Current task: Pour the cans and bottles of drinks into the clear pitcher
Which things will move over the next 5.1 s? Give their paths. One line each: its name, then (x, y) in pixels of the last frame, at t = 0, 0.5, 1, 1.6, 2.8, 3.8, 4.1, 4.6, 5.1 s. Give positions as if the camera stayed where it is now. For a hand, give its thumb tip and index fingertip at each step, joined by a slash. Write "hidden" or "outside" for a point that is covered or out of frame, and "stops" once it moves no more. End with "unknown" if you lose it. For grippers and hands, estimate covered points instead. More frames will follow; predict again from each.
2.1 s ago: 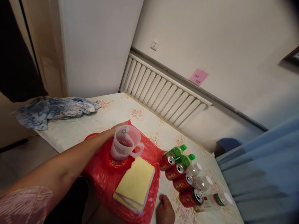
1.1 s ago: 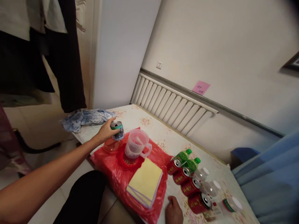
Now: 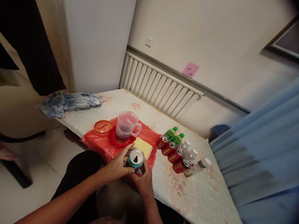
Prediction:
green drink can: (136, 161) (135, 162) (129, 163) (136, 151) hidden (126, 134) stops
clear plastic pitcher: (127, 125) (127, 125) (127, 125) (127, 125) (130, 115) (142, 131) (140, 132) (138, 131) (137, 131)
left hand: (133, 171)/(136, 144) (132, 174)/(138, 155) (128, 171)/(133, 154) (130, 159)/(140, 148) unknown
right hand: (128, 172)/(137, 153) (129, 174)/(135, 159) (134, 169)/(138, 158) (145, 157)/(146, 156) (143, 111)/(146, 119) (154, 123)/(160, 129) (150, 123)/(157, 129) (147, 123)/(154, 128) (145, 122)/(153, 127)

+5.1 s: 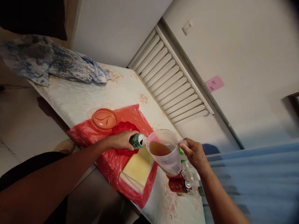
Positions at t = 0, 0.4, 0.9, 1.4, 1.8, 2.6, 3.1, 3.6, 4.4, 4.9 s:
right hand: (178, 142)/(184, 151) (176, 142)/(181, 150) (176, 143)/(182, 150) (175, 143)/(181, 150) (175, 143)/(181, 150) (174, 143)/(181, 151) (173, 143)/(180, 151) (173, 143)/(181, 151) stops

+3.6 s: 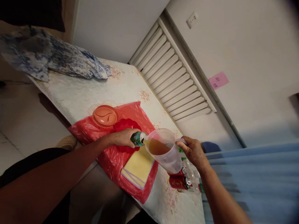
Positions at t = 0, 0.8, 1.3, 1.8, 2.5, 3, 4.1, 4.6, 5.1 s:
green drink can: (139, 139) (138, 139) (138, 139) (137, 133) (127, 112) (123, 112) (156, 155) (167, 177) (167, 191)
clear plastic pitcher: (164, 150) (164, 150) (162, 150) (164, 146) (147, 125) hidden (144, 124) stops
left hand: (134, 147)/(142, 137) (134, 147)/(142, 137) (134, 147)/(142, 137) (133, 140)/(141, 129) (129, 119)/(128, 105) (127, 120)/(123, 105) (159, 168)/(155, 143) (169, 191)/(167, 165) (170, 208)/(169, 180)
right hand: (175, 141)/(183, 149) (175, 141)/(181, 148) (173, 142)/(180, 149) (184, 142)/(186, 153) (168, 129)/(166, 137) unknown

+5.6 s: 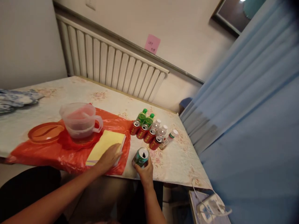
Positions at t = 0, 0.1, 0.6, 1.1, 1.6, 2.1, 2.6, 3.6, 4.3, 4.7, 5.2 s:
green drink can: (142, 158) (147, 157) (162, 155) (163, 151) (164, 150) (163, 150) (164, 150) (161, 152) stops
left hand: (121, 152)/(121, 145) (118, 148)/(117, 142) (114, 147)/(114, 140) (114, 147)/(114, 140) (114, 147)/(114, 140) (114, 147)/(114, 140) (114, 147)/(114, 140) (113, 148)/(114, 142) (110, 151)/(112, 145) stops
right hand: (135, 164)/(144, 152) (140, 162)/(148, 152) (157, 156)/(163, 152) (158, 153)/(165, 150) (159, 152)/(166, 149) (159, 152)/(166, 149) (159, 152)/(166, 149) (161, 160)/(164, 159) (158, 164)/(158, 163) stops

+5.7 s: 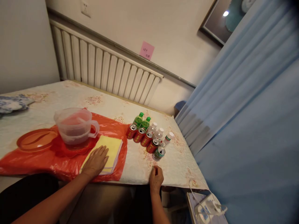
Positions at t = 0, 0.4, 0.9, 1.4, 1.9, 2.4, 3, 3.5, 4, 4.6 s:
left hand: (107, 156)/(108, 150) (107, 154)/(109, 150) (106, 153)/(106, 140) stops
right hand: (155, 168)/(153, 167) (152, 166)/(151, 165) (129, 158)/(134, 144) stops

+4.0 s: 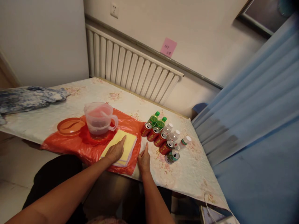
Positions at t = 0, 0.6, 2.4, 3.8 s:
green drink can: (172, 157) (172, 157) (174, 156) (126, 112)
left hand: (122, 148)/(125, 136) (122, 148)/(124, 136) (120, 148)/(120, 148) (124, 145)/(127, 146)
right hand: (141, 155)/(147, 143) (141, 155)/(147, 143) (170, 160)/(178, 155) (127, 118)/(130, 108)

